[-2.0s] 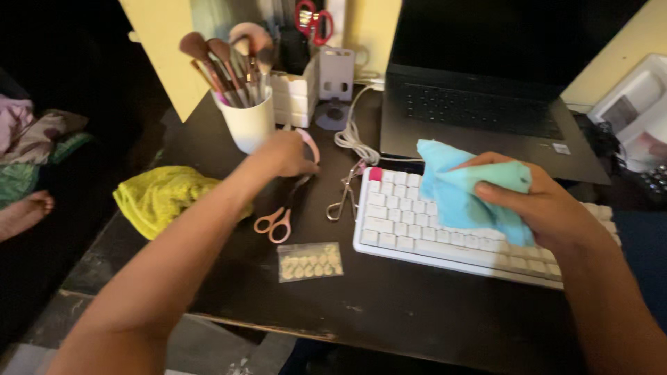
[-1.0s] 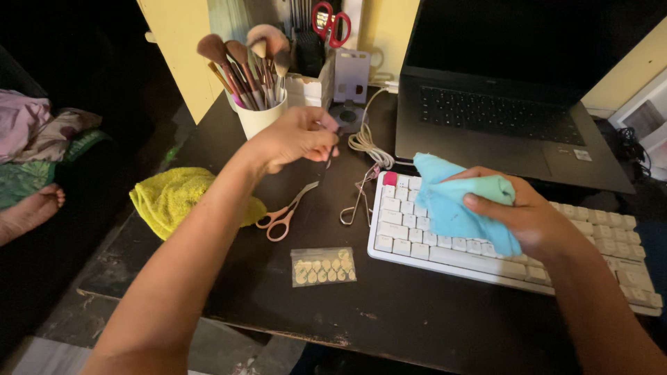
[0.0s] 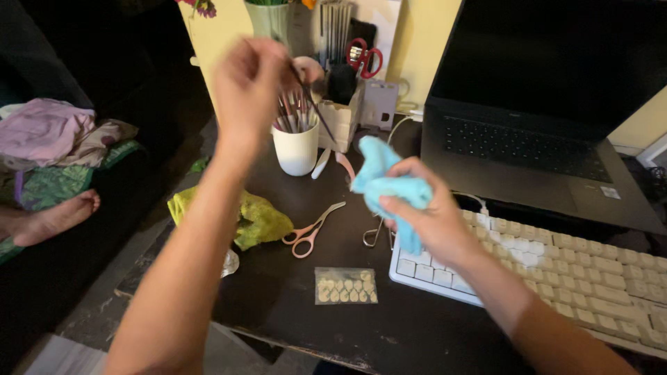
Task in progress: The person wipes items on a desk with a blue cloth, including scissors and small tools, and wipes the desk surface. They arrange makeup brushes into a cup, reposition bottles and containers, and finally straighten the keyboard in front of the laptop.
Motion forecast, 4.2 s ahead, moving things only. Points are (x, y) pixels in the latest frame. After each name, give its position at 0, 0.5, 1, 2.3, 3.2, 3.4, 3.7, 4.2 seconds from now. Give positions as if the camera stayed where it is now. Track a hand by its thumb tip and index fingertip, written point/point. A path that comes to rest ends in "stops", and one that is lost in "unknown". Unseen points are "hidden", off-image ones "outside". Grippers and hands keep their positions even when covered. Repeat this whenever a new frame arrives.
light blue cloth: (390, 190) (426, 162) (462, 143) (406, 168) (418, 162) (450, 136) (479, 123) (446, 143)
thin dark makeup brush: (311, 99) (280, 104) hidden hidden hidden hidden hidden hidden
pink curved eyebrow razor: (346, 165) (346, 165) (345, 180) (390, 127) (417, 207) (408, 193) (283, 76) hidden
left hand: (282, 53)/(286, 61) (273, 94)/(260, 87) (337, 168)/(341, 166) (388, 149)/(394, 159) (416, 192)/(420, 192) (403, 195)/(401, 197) (281, 101)/(277, 92) (276, 117)/(265, 121)
right hand: (382, 195)/(386, 183) (415, 169)/(421, 151) (450, 149)/(456, 128) (405, 196)/(396, 178) (415, 187)/(411, 171) (441, 157)/(440, 144) (468, 135)/(469, 122) (437, 157)/(435, 149)

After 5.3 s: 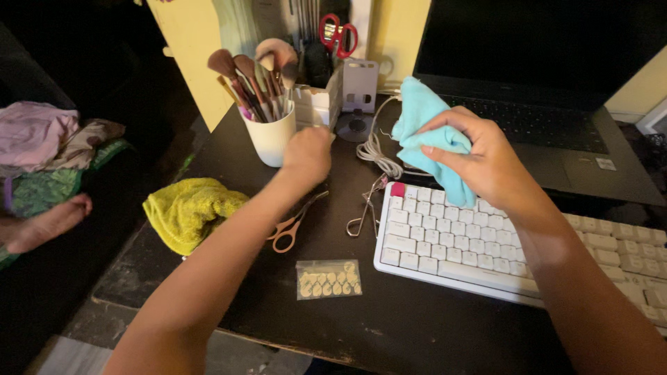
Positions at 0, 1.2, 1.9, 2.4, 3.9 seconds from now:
light blue cloth: (430, 135) (435, 145) (450, 131) (449, 132) (441, 135)
white eyebrow razor: hidden (395, 150) (253, 75) hidden hidden
small pink-handled scissors: (293, 224) (293, 224) (293, 224) (289, 223) (358, 149)
left hand: (323, 148)/(322, 143) (401, 163)/(399, 131) (256, 93)/(244, 74) (306, 197)/(300, 181) (357, 157)/(357, 151)
right hand: (424, 150)/(420, 138) (418, 128)/(418, 121) (434, 117)/(435, 100) (432, 121)/(432, 103) (426, 128)/(435, 107)

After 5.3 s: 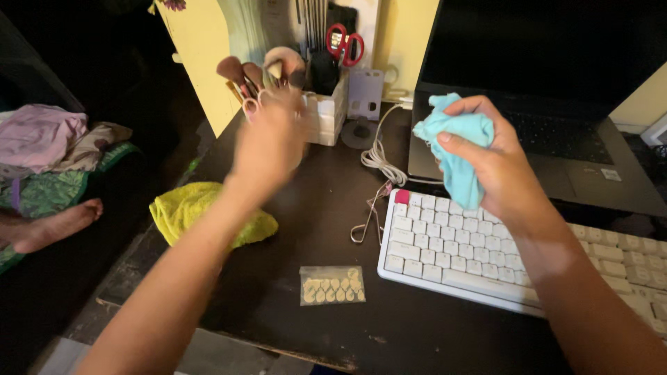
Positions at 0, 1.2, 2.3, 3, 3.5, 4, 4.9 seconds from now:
light blue cloth: (456, 141) (428, 145) (404, 133) (418, 155) (413, 127) (344, 141) (429, 299)
metal eyelash curler: (371, 215) (370, 188) (257, 57) (274, 92) (297, 123) stops
clear packet of false nails: (331, 285) (331, 285) (331, 285) (331, 285) (331, 285) (331, 285) (354, 282)
white cup of makeup brushes: (279, 141) (279, 141) (279, 141) (279, 141) (279, 141) (285, 152) (292, 155)
left hand: (307, 125)/(301, 112) (381, 177)/(381, 153) (280, 73)/(268, 66) (285, 109)/(276, 99) (311, 130)/(264, 95) (310, 137)/(237, 89) (338, 296)/(343, 268)
right hand: (438, 137)/(446, 118) (418, 134)/(417, 115) (388, 128)/(395, 101) (400, 155)/(405, 132) (395, 126)/(400, 91) (349, 158)/(338, 146) (466, 337)/(416, 309)

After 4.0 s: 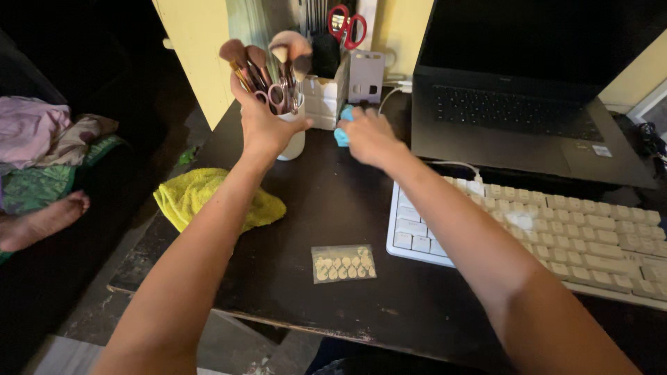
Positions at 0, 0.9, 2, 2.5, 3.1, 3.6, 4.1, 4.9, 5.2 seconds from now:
light blue cloth: (344, 125) (429, 279) (373, 281) (373, 281) (373, 281) (373, 281) (373, 281) (363, 213) (363, 204)
clear packet of false nails: (343, 264) (361, 259) (356, 181) (379, 82) (328, 77) hidden hidden hidden hidden
white cup of makeup brushes: (288, 133) (296, 135) (296, 135) (296, 135) (300, 145) (305, 148) (308, 143) (359, 118) (513, 56)
left hand: (310, 121)/(235, 70) (341, 277)/(345, 250) (360, 203)/(341, 162) (297, 118)/(255, 69) (335, 135)/(291, 63) (327, 125)/(304, 88) (335, 146)/(285, 79) (362, 112)/(322, 49) (467, 72)/outside
right hand: (348, 142)/(336, 130) (464, 314)/(416, 288) (360, 206)/(362, 172) (382, 74)/(384, 73) (333, 77)/(328, 72) (333, 104)/(324, 101) (350, 123)/(352, 103) (386, 245)/(364, 204) (457, 193)/(454, 176)

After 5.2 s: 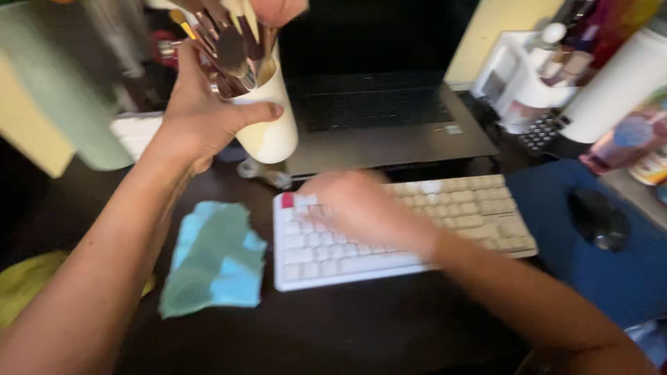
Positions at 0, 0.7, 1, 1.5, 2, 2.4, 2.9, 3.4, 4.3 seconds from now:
white cup of makeup brushes: (265, 117) (532, 2) outside (545, 12) (562, 4) outside outside outside outside
small clear bottle with white cap: (545, 47) (545, 47) (545, 47) (543, 43) (566, 35) (593, 25) (645, 7) (603, 89) (595, 110)
left hand: (274, 112)/(220, 37) (540, 12)/outside (569, 9)/outside (555, 21)/outside (580, 5)/outside outside outside outside outside
right hand: (307, 221)/(305, 202) (530, 42)/outside (574, 8)/outside (558, 18)/(552, 21) (528, 32)/(536, 28) outside outside (624, 80)/(618, 62) (623, 100)/(609, 85)

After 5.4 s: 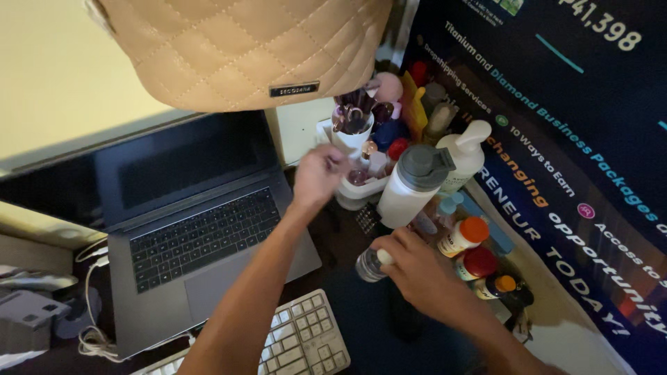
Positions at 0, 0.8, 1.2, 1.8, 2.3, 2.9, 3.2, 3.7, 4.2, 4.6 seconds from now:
small clear bottle with white cap: (373, 264) (374, 275) (374, 270) (346, 166) (329, 205) (308, 193) (304, 185) (308, 177) (309, 170) (340, 156)
left hand: (346, 162)/(340, 162) (373, 180)/(353, 161) (372, 182)/(360, 160) (320, 195)/(314, 182) (348, 220)/(335, 199) (328, 206)/(312, 193) (324, 198)/(309, 183) (326, 192)/(310, 175) (331, 183)/(311, 164) (359, 172)/(339, 151)
right hand: (384, 268)/(374, 247) (385, 280)/(376, 259) (385, 276)/(376, 255) (358, 176)/(349, 154) (326, 201)/(325, 192) (345, 183)/(350, 157) (343, 183)/(343, 167) (350, 181)/(350, 165) (344, 178)/(344, 167) (372, 217)/(361, 198)

